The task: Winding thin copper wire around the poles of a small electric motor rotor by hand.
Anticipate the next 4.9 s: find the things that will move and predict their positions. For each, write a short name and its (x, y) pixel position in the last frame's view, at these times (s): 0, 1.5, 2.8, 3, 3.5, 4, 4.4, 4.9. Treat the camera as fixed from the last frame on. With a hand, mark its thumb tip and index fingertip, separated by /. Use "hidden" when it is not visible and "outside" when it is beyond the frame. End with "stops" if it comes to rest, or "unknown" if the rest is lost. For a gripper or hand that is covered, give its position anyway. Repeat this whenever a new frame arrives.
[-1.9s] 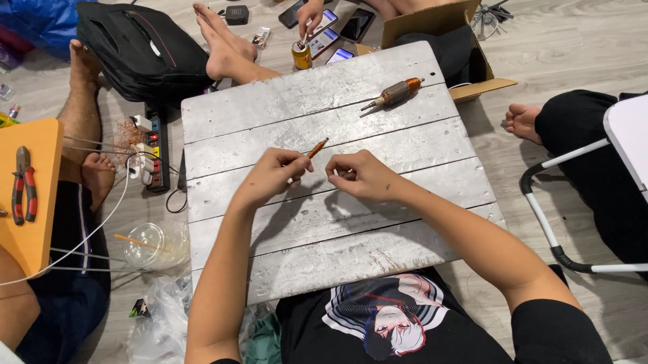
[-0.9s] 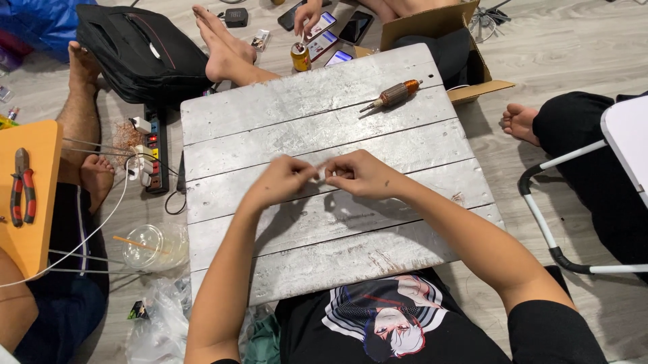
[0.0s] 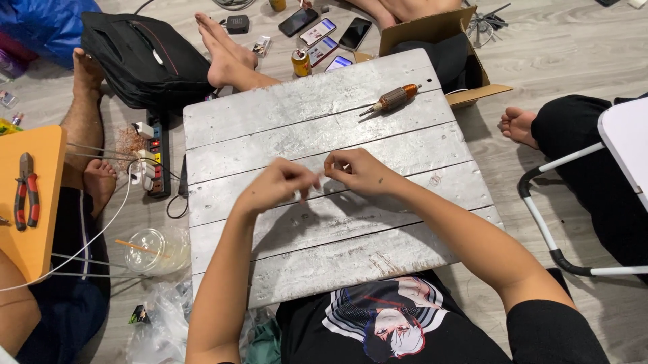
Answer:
slim rotor shaft with copper winding: (315, 179) (324, 176) (320, 157) (326, 169) (326, 164) (331, 163) (327, 182) (315, 153)
left hand: (314, 181)/(319, 191) (320, 180)/(323, 191) (310, 167)/(320, 175) (318, 174)/(325, 181) (321, 172)/(329, 170) (322, 171)/(323, 186) (322, 189)/(323, 196) (308, 165)/(313, 173)

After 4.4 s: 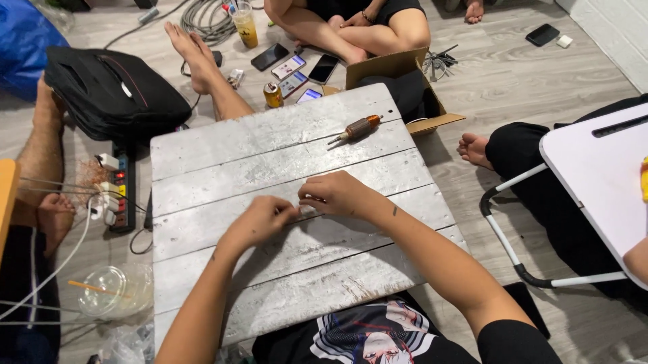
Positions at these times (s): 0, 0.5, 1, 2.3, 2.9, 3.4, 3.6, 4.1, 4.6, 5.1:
slim rotor shaft with copper winding: (299, 207) (287, 180) (304, 210) (302, 200) (314, 219) (299, 183) (293, 178) (292, 177) (275, 166) (222, 145)
left hand: (294, 214)/(295, 221) (280, 192)/(285, 199) (291, 216)/(296, 221) (298, 205)/(303, 210) (304, 223)/(308, 228) (291, 190)/(295, 199) (288, 184)/(294, 194) (284, 184)/(290, 194) (270, 175)/(279, 183) (221, 155)/(233, 163)
right hand: (304, 201)/(305, 197) (299, 192)/(298, 192) (303, 185)/(303, 186) (304, 198)/(305, 196) (308, 199)/(309, 198) (306, 196)/(304, 197) (306, 194)/(307, 194) (299, 195)/(300, 155) (305, 187)/(303, 187) (316, 171)/(311, 176)

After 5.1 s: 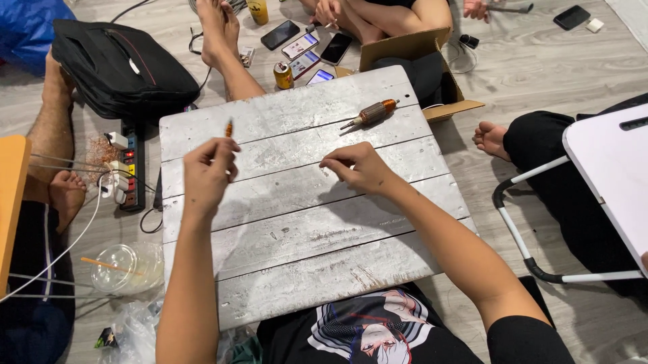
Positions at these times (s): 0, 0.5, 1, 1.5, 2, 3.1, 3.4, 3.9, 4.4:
slim rotor shaft with copper winding: (229, 130) (162, 120) (117, 124) (144, 122) (255, 125) (201, 97) (193, 97) (180, 99) (183, 109)
thin copper wire strand: hidden hidden hidden hidden hidden (261, 137) (259, 141) (274, 144) (287, 147)
left hand: (228, 141)/(240, 149) (160, 128)/(179, 142) (116, 130)/(136, 144) (150, 129)/(166, 142) (250, 134)/(260, 149) (198, 105)/(214, 126) (189, 106)/(206, 127) (178, 108)/(192, 127) (182, 117)/(195, 135)
right hand: (325, 160)/(320, 164) (340, 155)/(337, 165) (356, 151)/(357, 162) (367, 129)/(363, 147) (285, 151)/(274, 143) (312, 155)/(310, 171) (315, 159)/(314, 174) (347, 156)/(350, 169) (379, 171)/(379, 183)

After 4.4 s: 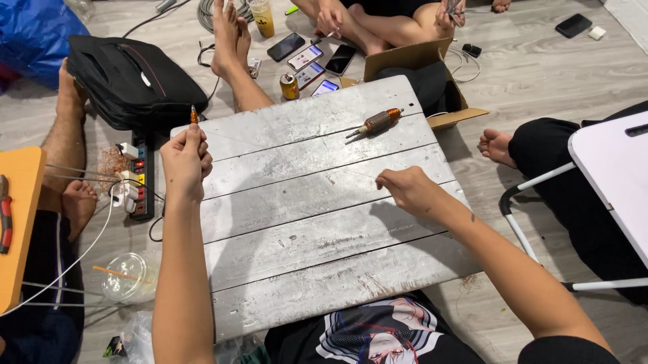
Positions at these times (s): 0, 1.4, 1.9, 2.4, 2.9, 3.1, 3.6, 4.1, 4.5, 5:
slim rotor shaft with copper winding: (193, 117) (298, 130) (262, 122) (217, 117) (181, 129) (259, 134) (279, 137) (219, 112) (194, 105) (167, 117)
left hand: (192, 125)/(205, 142) (293, 136)/(297, 153) (257, 131)/(266, 150) (215, 123)/(222, 143) (181, 138)/(187, 157) (254, 143)/(257, 162) (274, 146)/(280, 167) (213, 120)/(223, 143) (189, 110)/(200, 133) (170, 131)/(176, 142)
right hand: (379, 177)/(380, 188) (316, 138)/(316, 160) (328, 160)/(333, 170) (384, 174)/(386, 181) (489, 183)/(481, 181) (429, 167)/(428, 148) (304, 160)/(326, 178) (339, 180)/(356, 190) (380, 192)/(396, 203) (482, 164)/(483, 170)

